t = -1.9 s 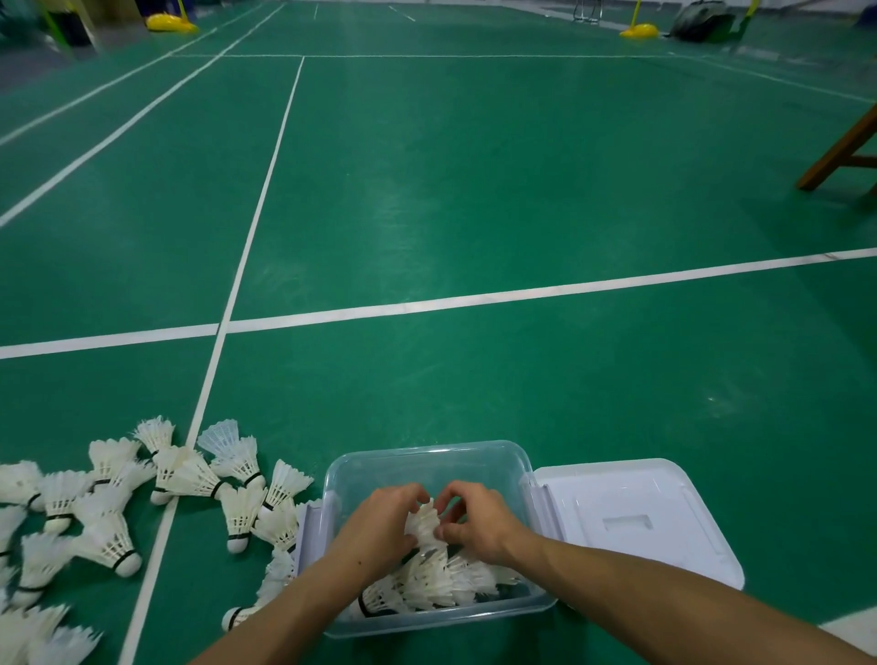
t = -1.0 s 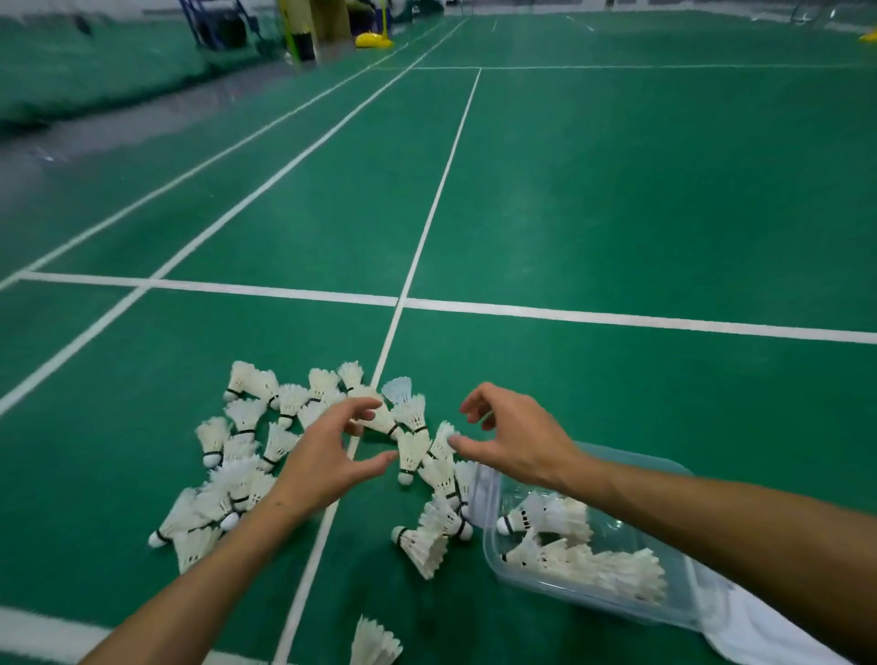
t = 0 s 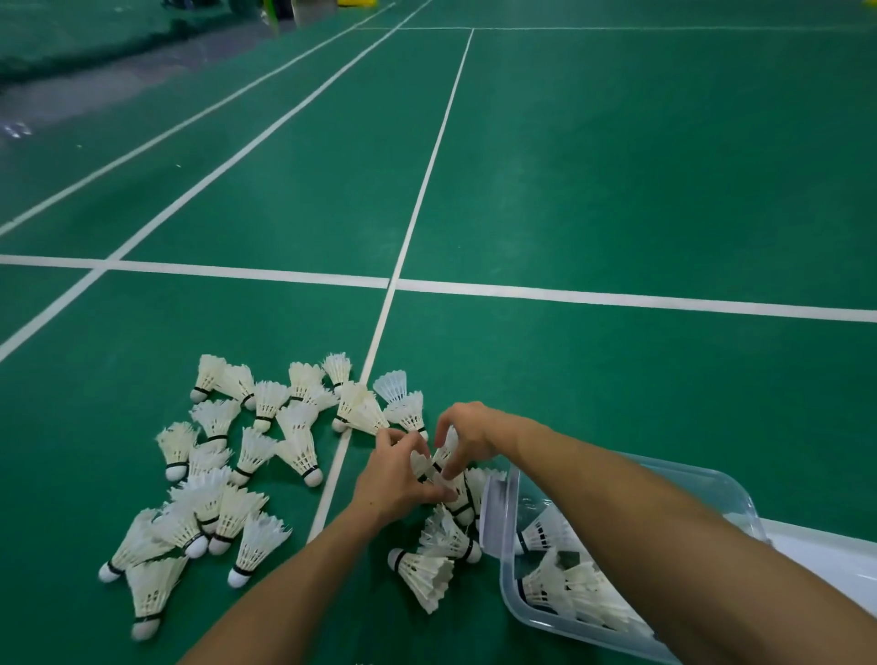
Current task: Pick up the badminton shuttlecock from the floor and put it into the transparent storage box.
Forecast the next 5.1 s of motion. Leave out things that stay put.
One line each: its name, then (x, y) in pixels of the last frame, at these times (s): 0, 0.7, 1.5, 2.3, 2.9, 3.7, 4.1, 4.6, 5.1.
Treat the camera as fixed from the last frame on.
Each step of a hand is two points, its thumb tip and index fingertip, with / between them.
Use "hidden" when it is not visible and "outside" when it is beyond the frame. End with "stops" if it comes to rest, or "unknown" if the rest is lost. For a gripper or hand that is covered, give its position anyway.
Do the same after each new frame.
cream feather shuttlecock: (422, 466) (403, 413) (643, 502) (669, 534) (687, 535) (672, 546) (636, 553) (623, 536) (626, 538)
white feather shuttlecock: (447, 450) (479, 376) (765, 432) (771, 438) (764, 445) (758, 449) (755, 448) (755, 452) (749, 467)
cream feather shuttlecock: (458, 496) (472, 422) (744, 462) (759, 466) (752, 477) (751, 480) (747, 481) (744, 485) (734, 501)
left hand: (459, 501)/(426, 460) (452, 436)/(412, 385) (666, 544)/(670, 483) (695, 564)/(697, 518) (707, 563)/(699, 525) (679, 582)/(686, 540) (640, 585)/(645, 545) (637, 551)/(651, 520) (668, 554)/(646, 529)
right hand: (444, 477)/(437, 446) (477, 403)/(483, 407) (766, 456)/(771, 462) (778, 461)/(782, 465) (774, 468)/(776, 472) (769, 474)/(771, 478) (765, 474)/(767, 477) (763, 477)/(766, 480) (753, 493)/(759, 498)

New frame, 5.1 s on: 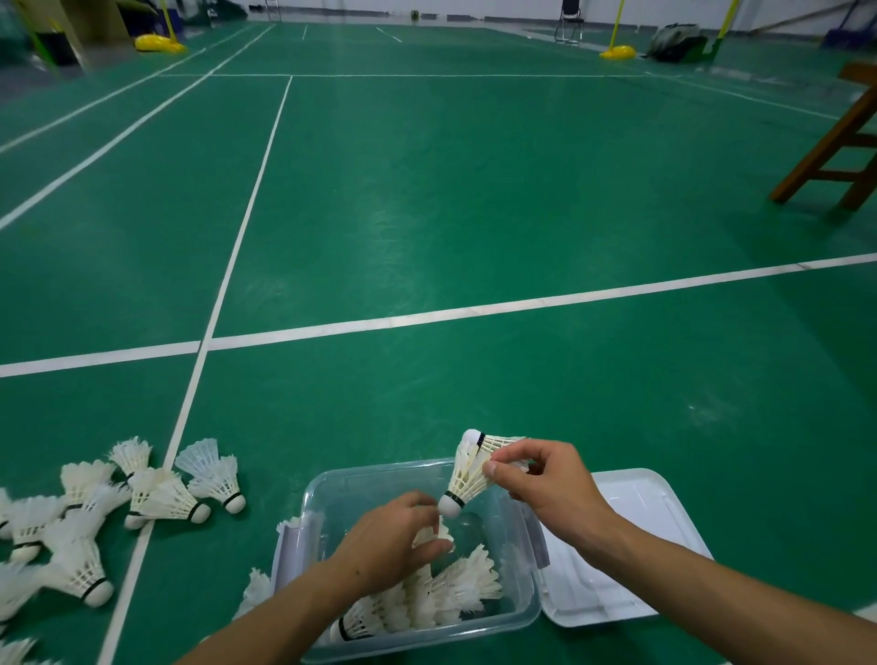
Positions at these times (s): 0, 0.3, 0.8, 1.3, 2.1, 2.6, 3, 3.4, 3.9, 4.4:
cream feather shuttlecock: (432, 536) (422, 533) (397, 528) (399, 524) (404, 514) (403, 530) (415, 525) (422, 524) (441, 528) (450, 533)
white feather shuttlecock: (493, 444) (489, 457) (461, 478) (449, 489) (459, 495) (441, 522) (442, 522) (449, 521) (464, 524) (471, 528)
cream feather shuttlecock: (466, 480) (458, 496) (428, 512) (414, 519) (419, 516) (416, 527) (426, 523) (433, 522) (451, 526) (460, 529)
left hand: (455, 539)/(444, 522) (442, 549)/(429, 507) (429, 545)/(422, 507) (431, 547)/(421, 492) (432, 529)/(418, 500) (435, 553)/(424, 506) (447, 548)/(442, 500) (448, 539)/(440, 504) (461, 537)/(451, 506) (471, 546)/(462, 496)
right hand: (487, 466)/(490, 470) (475, 482)/(480, 483) (440, 498)/(448, 499) (436, 516)/(431, 507) (474, 509)/(472, 456) (455, 540)/(440, 472) (453, 536)/(430, 471) (458, 541)/(435, 466) (472, 471)/(475, 413) (478, 464)/(475, 420)

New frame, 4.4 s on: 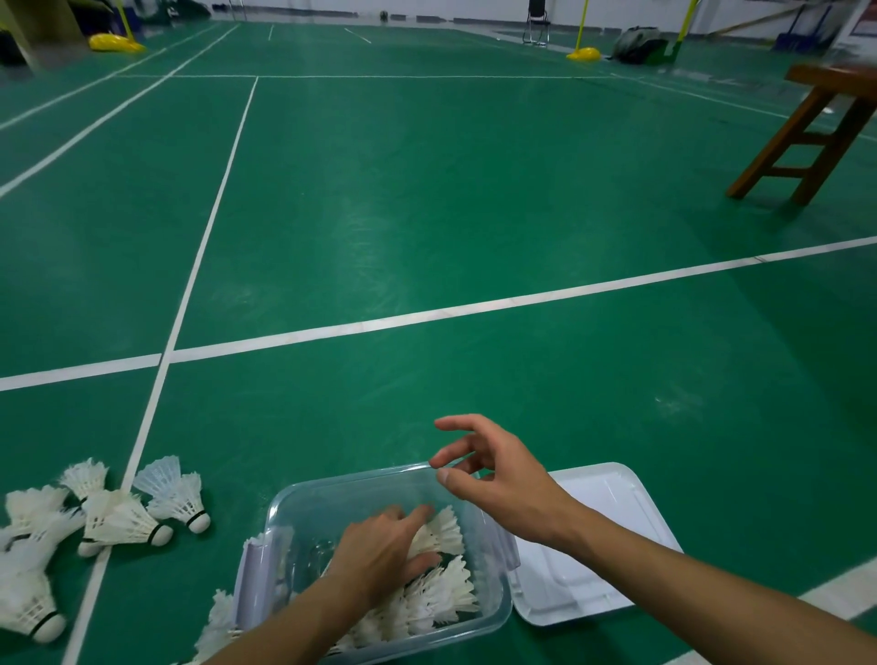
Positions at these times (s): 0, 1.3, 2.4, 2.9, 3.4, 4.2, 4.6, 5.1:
white feather shuttlecock: (443, 532) hidden hidden hidden (382, 580) hidden hidden hidden
cream feather shuttlecock: (432, 535) hidden hidden hidden (353, 584) hidden hidden hidden
white feather shuttlecock: (29, 607) (29, 607) (68, 624) (39, 623) (207, 524) (316, 519) (326, 565) (343, 575)
cream feather shuttlecock: (136, 524) (136, 524) (135, 526) (104, 530) (275, 440) (369, 492) (384, 505) (389, 515)
white feather shuttlecock: (184, 503) (184, 503) hidden (149, 518) (337, 465) (405, 530) (419, 550) (420, 561)
left hand: (443, 550)/(433, 500) outside (72, 586)/(56, 600) (47, 586)/(19, 604) (241, 527)/(220, 450) (344, 527)/(344, 457) (348, 585)/(357, 514) (356, 608)/(367, 522)
right hand: (442, 469)/(439, 424) (86, 560)/(93, 517) (132, 551)/(162, 513) (91, 564)/(131, 522) (271, 472)/(300, 443) (374, 494)/(374, 489) (398, 493)/(394, 513) (405, 504)/(397, 523)

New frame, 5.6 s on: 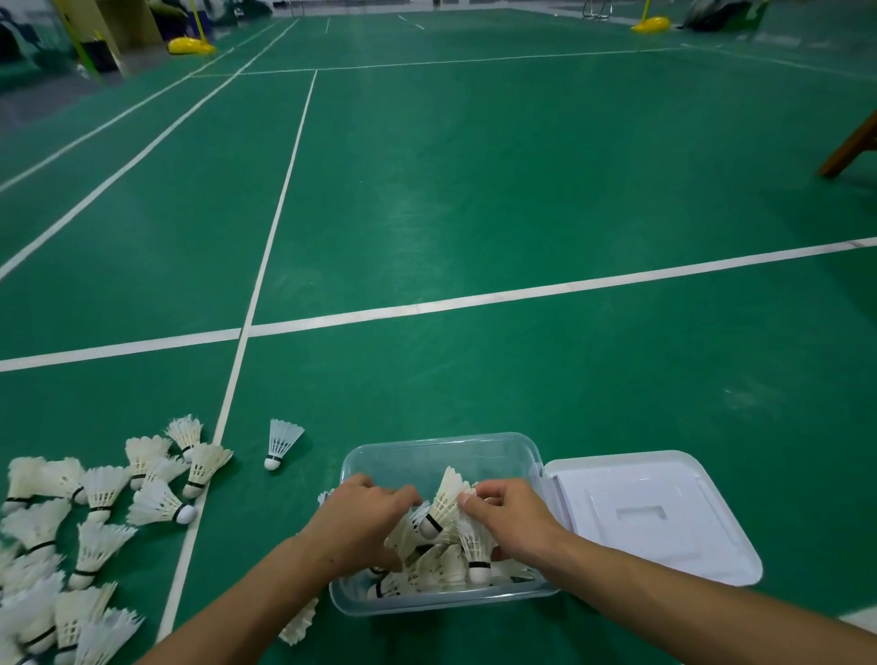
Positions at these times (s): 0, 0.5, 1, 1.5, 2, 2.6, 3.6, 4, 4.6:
white feather shuttlecock: (403, 536) (398, 535) (386, 545) (386, 545) hidden hidden hidden hidden hidden
cream feather shuttlecock: (444, 502) (439, 510) (416, 488) (405, 485) (398, 524) (396, 537) (396, 530) (399, 526) (404, 530)
white feather shuttlecock: (476, 544) (471, 550) (446, 540) (459, 530) (462, 488) (453, 496) (431, 516) (430, 526) (432, 525)
left hand: (409, 567)/(421, 500) (408, 575)/(429, 487) (414, 521)/(426, 458) (405, 510)/(419, 453) (401, 546)/(414, 492) (391, 564)/(408, 500) (397, 561)/(399, 489) (406, 562)/(409, 489) (410, 544)/(422, 494)
right hand: (460, 492)/(456, 508) (454, 501)/(452, 517) (428, 488)/(421, 500) (446, 507)/(446, 476) (467, 485)/(473, 451) (462, 500)/(467, 457) (420, 534)/(434, 475) (419, 549)/(426, 477) (434, 550)/(436, 491)

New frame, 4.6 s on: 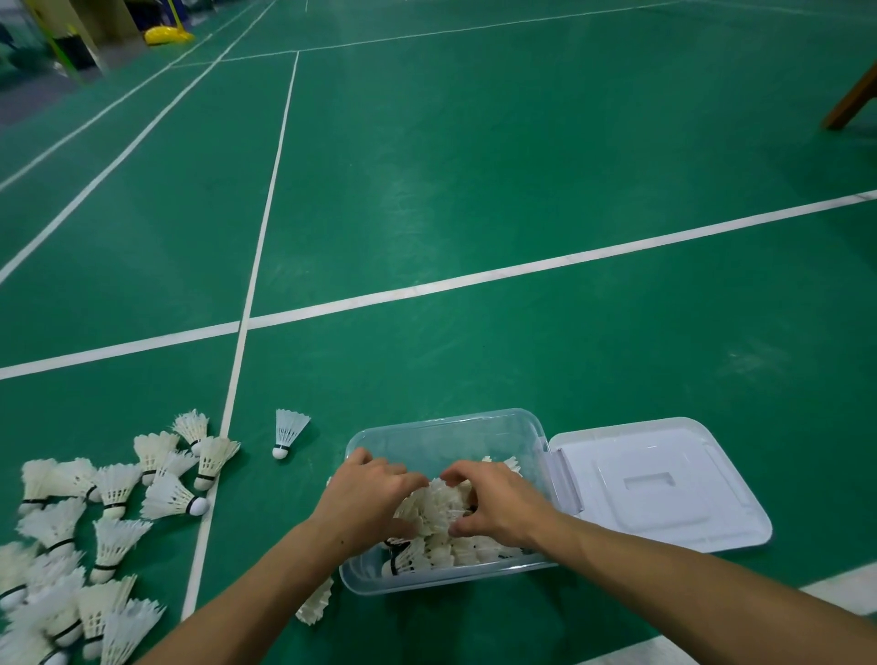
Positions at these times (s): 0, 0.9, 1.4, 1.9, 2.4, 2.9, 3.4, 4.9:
white feather shuttlecock: (440, 503) (422, 494) hidden hidden hidden hidden hidden hidden
cream feather shuttlecock: (314, 603) (314, 603) (314, 603) (316, 588) (255, 557) (162, 650) (170, 655) (347, 491)
white feather shuttlecock: (319, 555) (319, 555) (319, 555) (319, 555) (249, 535) (152, 621) (160, 625) (355, 453)
cream feather shuttlecock: hidden hidden outside outside outside outside outside (458, 487)
left hand: (420, 523)/(429, 474) (413, 513)/(408, 450) (282, 631)/(275, 548) (324, 619)/(328, 519) (286, 575)/(274, 520) (200, 661)/(175, 593) (207, 661)/(179, 598) (387, 509)/(368, 445)
right hand: (443, 528)/(442, 470) (432, 514)/(439, 444) (337, 546)/(336, 468) (246, 546)/(243, 492) (236, 582)/(236, 537) outside/(214, 644) outside (464, 511)/(456, 448)

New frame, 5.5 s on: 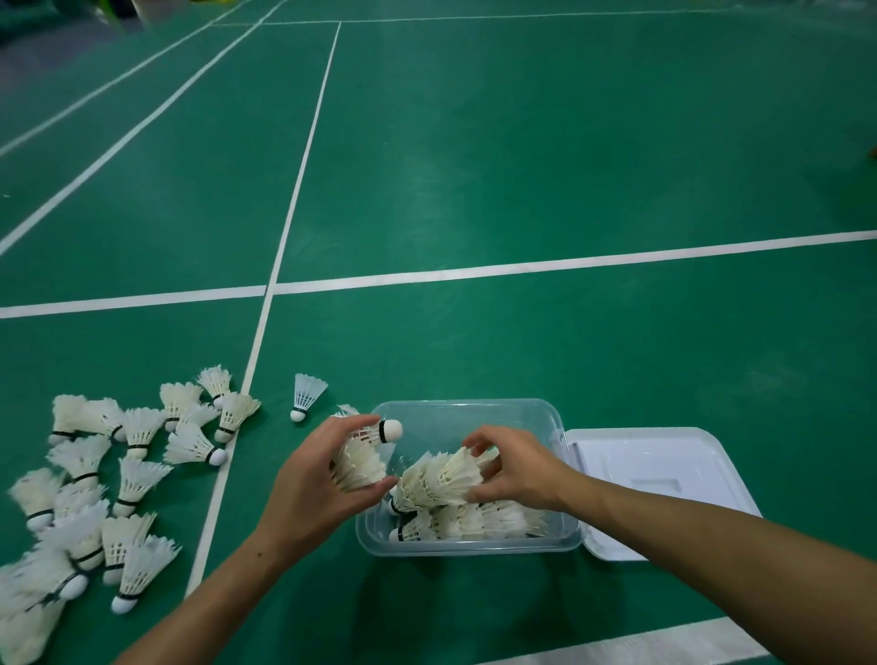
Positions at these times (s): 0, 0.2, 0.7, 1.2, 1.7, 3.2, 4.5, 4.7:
cream feather shuttlecock: (358, 465) (360, 465) (383, 468) (419, 495) (382, 446) (436, 479) (439, 448) (442, 452)
white feather shuttlecock: (370, 429) (372, 430) (404, 437) (449, 461) (452, 424) (474, 475) hidden hidden
left hand: (396, 484)/(382, 422) (397, 486)/(384, 424) (418, 496)/(417, 433) (442, 528)/(457, 470) (419, 468)/(409, 414) (454, 502)/(457, 439) (481, 506)/(458, 363) (483, 502)/(459, 369)
right hand: (466, 497)/(465, 444) (463, 507)/(469, 452) (451, 499)/(456, 422) (453, 443)/(422, 404) (462, 447)/(450, 385) (488, 498)/(485, 445) (446, 456)/(443, 415) (453, 463)/(440, 409)

